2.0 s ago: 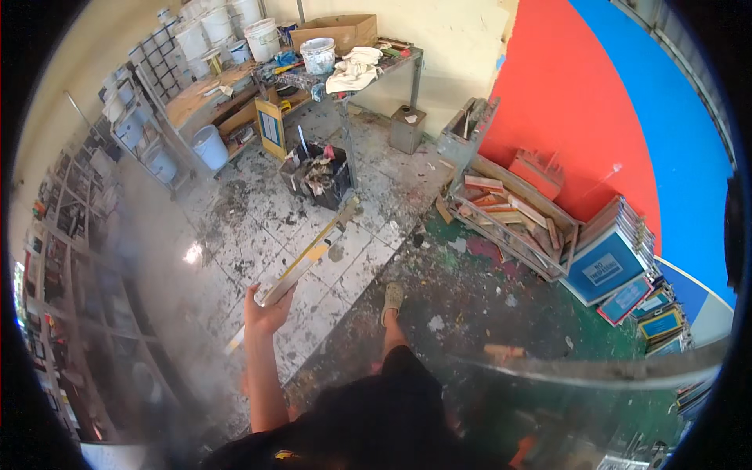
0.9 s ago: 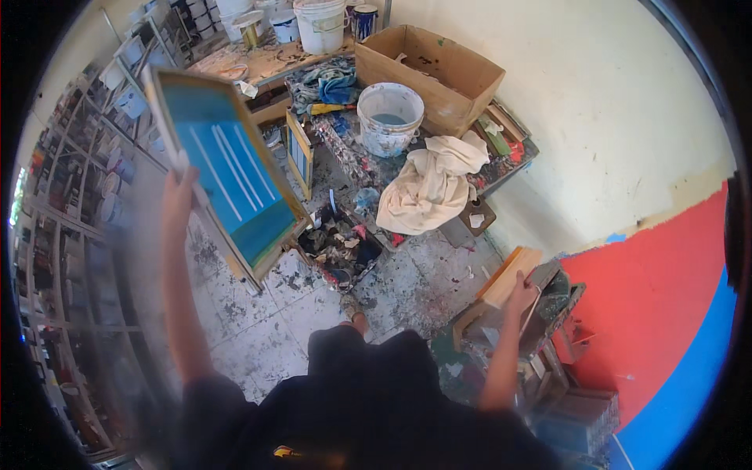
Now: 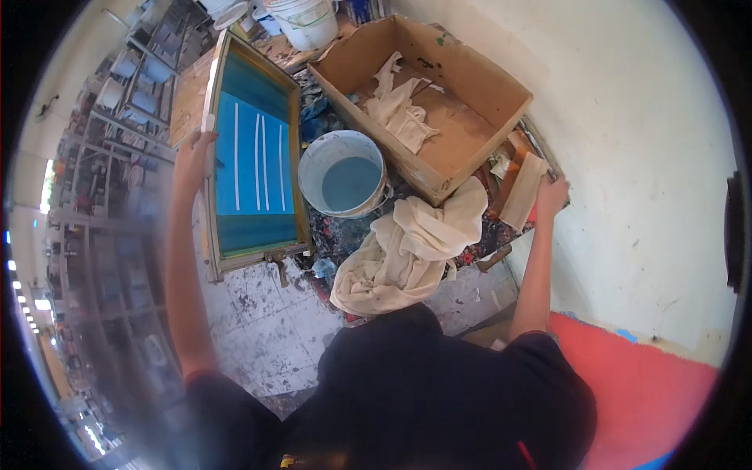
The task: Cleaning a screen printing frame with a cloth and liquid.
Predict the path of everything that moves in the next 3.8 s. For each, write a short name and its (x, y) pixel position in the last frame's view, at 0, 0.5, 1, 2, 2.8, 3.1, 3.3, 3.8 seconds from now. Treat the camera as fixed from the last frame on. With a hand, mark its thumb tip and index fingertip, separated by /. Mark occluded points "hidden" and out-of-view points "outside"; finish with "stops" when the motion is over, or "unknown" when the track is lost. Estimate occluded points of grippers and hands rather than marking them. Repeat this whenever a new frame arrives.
screen printing frame with blue mesh: (255, 159) (255, 154) (245, 162) (243, 173) (211, 241) (253, 274) (276, 288) (272, 285)
small cream rag: (391, 106) (391, 106) (383, 108) (342, 186) (325, 190) (271, 247) (241, 299) (256, 313)
left hand: (209, 134)/(212, 136) (223, 131)/(218, 134) (213, 136)/(213, 144) (221, 129)/(216, 136) (157, 263)/(170, 249) (190, 287)/(206, 273) (226, 294)/(242, 285) (232, 305)/(229, 285)
right hand: (545, 172)/(553, 175) (404, 127)/(387, 118) (419, 112)/(425, 103) (364, 188)/(357, 182) (356, 167)/(359, 157) (333, 201)/(338, 186) (293, 284)/(295, 266) (291, 320)/(276, 313)

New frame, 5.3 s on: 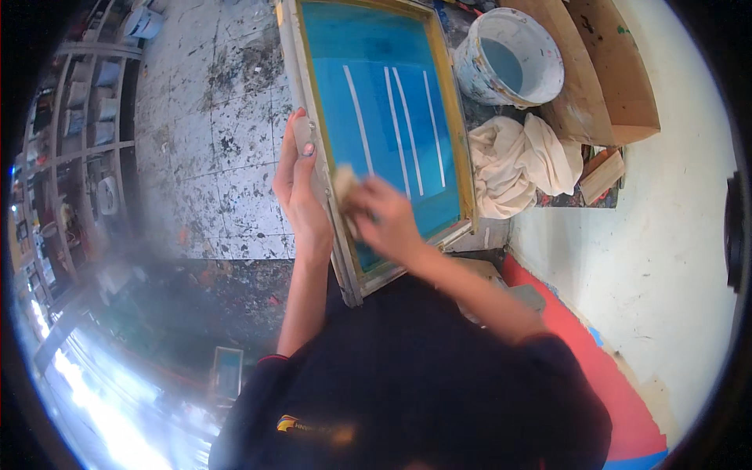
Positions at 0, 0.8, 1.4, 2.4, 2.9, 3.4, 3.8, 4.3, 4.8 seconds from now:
screen printing frame with blue mesh: (385, 135) (390, 135) (386, 131) (385, 126) (391, 125) (379, 120) (383, 117) (384, 111) (383, 103)
small cream rag: (345, 188) (345, 40) (393, 108) (430, 108) (425, 30) (450, 119) (430, 68) (435, 66) (435, 103)
left hand: (309, 151)/(300, 118) (312, 147)/(303, 108) (320, 143)/(306, 105) (321, 139)/(307, 102) (325, 127)/(312, 90) (324, 129)/(312, 95) (352, 127)/(327, 85) (348, 130)/(326, 85) (343, 127)/(324, 82)
right hand: (353, 211)/(347, 202) (356, 61)/(347, 51) (407, 127)/(397, 118) (441, 127)/(431, 115) (435, 49)/(429, 40) (452, 128)/(447, 117) (429, 72)/(432, 56) (438, 76)/(437, 63) (436, 120)/(432, 93)

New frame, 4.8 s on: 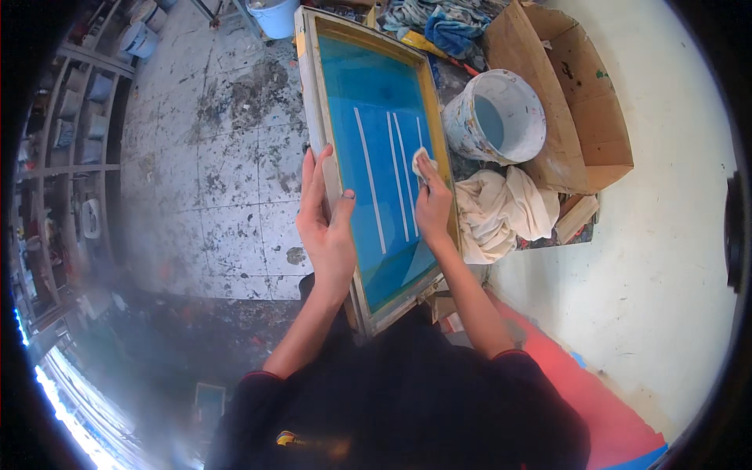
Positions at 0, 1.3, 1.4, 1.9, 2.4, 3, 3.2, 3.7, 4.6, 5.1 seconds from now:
screen printing frame with blue mesh: (383, 176) (395, 177) (399, 177) (398, 177) (395, 183) (387, 182) (399, 180) (399, 175) (401, 172) (394, 175)
small cream rag: (421, 162) (396, 64) (415, 96) (370, 50) (412, 94) (413, 131) (395, 69) (381, 203) (398, 252) (367, 69)
left hand: (347, 198)/(329, 153) (365, 206)/(345, 141) (363, 208)/(341, 144) (355, 203)/(334, 139) (359, 192)/(338, 137) (351, 199)/(330, 141) (358, 193)/(338, 136) (352, 195)/(327, 138) (350, 184)/(328, 131) (350, 185)/(328, 134)
right hand: (422, 178)/(418, 153) (398, 75)/(387, 53) (418, 115)/(408, 92) (377, 66)/(367, 44) (417, 107)/(412, 89) (414, 150)/(415, 125) (394, 87)/(388, 66) (383, 236)/(354, 214) (407, 279)/(376, 257) (375, 91)/(357, 64)

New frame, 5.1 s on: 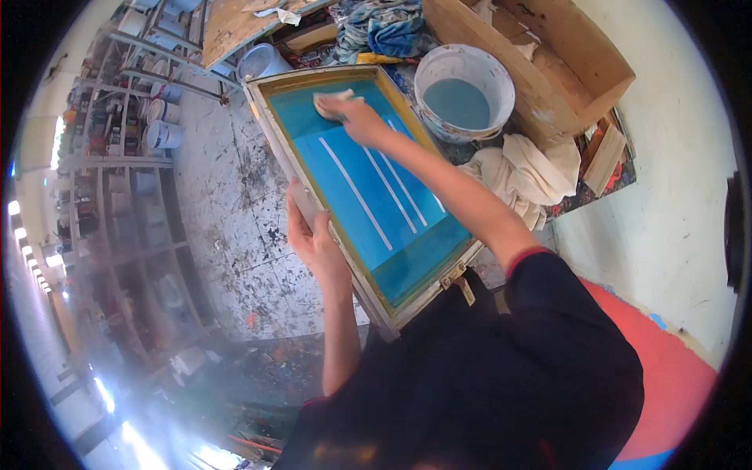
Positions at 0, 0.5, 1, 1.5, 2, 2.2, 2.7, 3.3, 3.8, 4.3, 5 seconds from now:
screen printing frame with blue mesh: (364, 190) (365, 186) (363, 184) (373, 180) (362, 181) (369, 180) (369, 185) (358, 205) (361, 218) (365, 223) (373, 224)
small cream rag: (333, 103) (356, 114) (432, 211) (371, 78) (451, 205) (423, 149) (378, 64) (418, 88) (460, 140) (494, 194) (500, 204)
left hand: (326, 212)/(298, 178) (332, 211)/(300, 175) (330, 211)/(297, 178) (332, 200)/(301, 163) (328, 204)/(301, 169) (332, 201)/(302, 167) (332, 194)/(304, 162) (336, 184)/(308, 154) (339, 185)/(310, 156) (341, 182)/(313, 153) (342, 174)/(315, 144)
right hand: (349, 119)/(322, 103) (371, 123)/(348, 109) (438, 220)/(414, 202) (384, 93)/(365, 77) (457, 220)/(443, 194) (429, 161)/(417, 143) (377, 73)/(375, 73) (420, 104)/(411, 97) (461, 163)/(450, 153) (492, 216)/(481, 207) (486, 206)/(488, 202)

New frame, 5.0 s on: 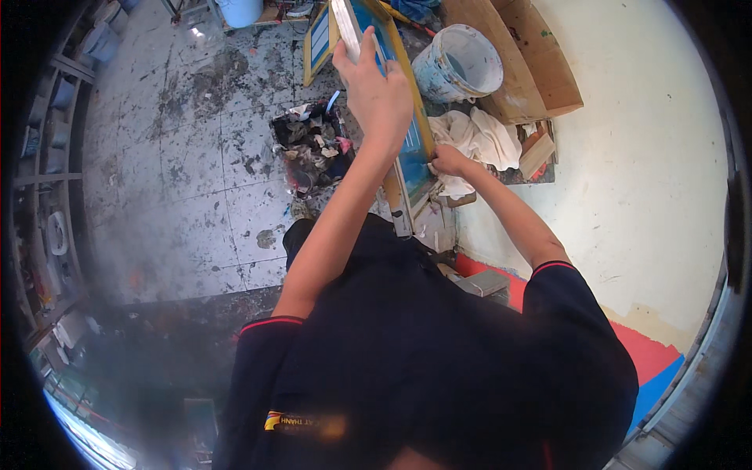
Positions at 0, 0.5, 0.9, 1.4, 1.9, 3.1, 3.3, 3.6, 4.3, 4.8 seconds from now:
screen printing frame with blue mesh: (394, 117) (398, 116) (400, 116) (394, 112) (401, 104) (438, 75) (432, 75) (454, 84) (411, 93) (406, 96)
small cream rag: (436, 169) (437, 171) (440, 177) (427, 179) (453, 162) (370, 36) (300, 134) stops
small cream rag: (514, 58) (514, 58) (514, 58) (514, 58) (514, 58) (514, 58) (514, 58) (514, 58) (513, 55) (417, 35)
left hand: (390, 61)/(371, 30) (402, 57)/(381, 26) (403, 57)/(381, 27) (397, 54)/(376, 24) (405, 53)/(381, 22) (475, 81)/(453, 33) (452, 78)/(432, 29) (434, 77)/(416, 34) (373, 95)/(342, 61) (377, 107)/(356, 57)
right hand: (433, 163)/(433, 161) (432, 167)/(435, 168) (429, 168)/(431, 171) (425, 175)/(417, 179) (471, 157)/(457, 152) outside outside (519, 48)/(516, 42) (512, 62)/(511, 57) (400, 15)/(402, 8)

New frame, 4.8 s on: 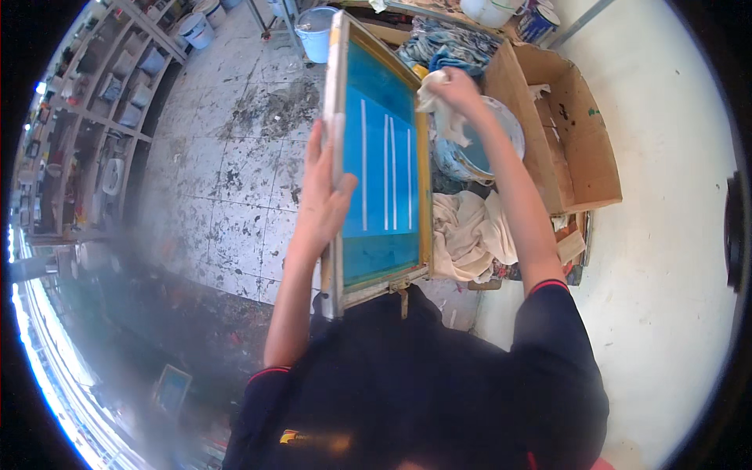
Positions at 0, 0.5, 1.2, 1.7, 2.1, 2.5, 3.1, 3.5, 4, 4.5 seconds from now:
screen printing frame with blue mesh: (378, 170) (356, 169) (357, 182) (363, 203) (376, 207) (379, 212) (377, 213) (383, 212) (391, 208) (391, 208)
small cream rag: (441, 106) (425, 89) (439, 115) (443, 168) (444, 217) (439, 250) (434, 260) (429, 265) (401, 284) (395, 270)
left hand: (345, 177)/(336, 126) (346, 180)/(336, 126) (353, 166)/(342, 117) (374, 160)/(355, 111) (397, 158)/(375, 107) (396, 159)/(376, 106) (387, 156)/(367, 105) (405, 151)/(386, 102) (398, 152)/(382, 106) (392, 152)/(382, 103)
right hand: (428, 83)/(437, 75) (423, 91)/(426, 90) (436, 126)/(436, 125) (438, 179)/(434, 173) (439, 234)/(436, 225) (437, 267)/(436, 261) (431, 258)/(433, 265) (422, 258)/(419, 264) (385, 271)/(382, 261) (386, 267)/(397, 247)

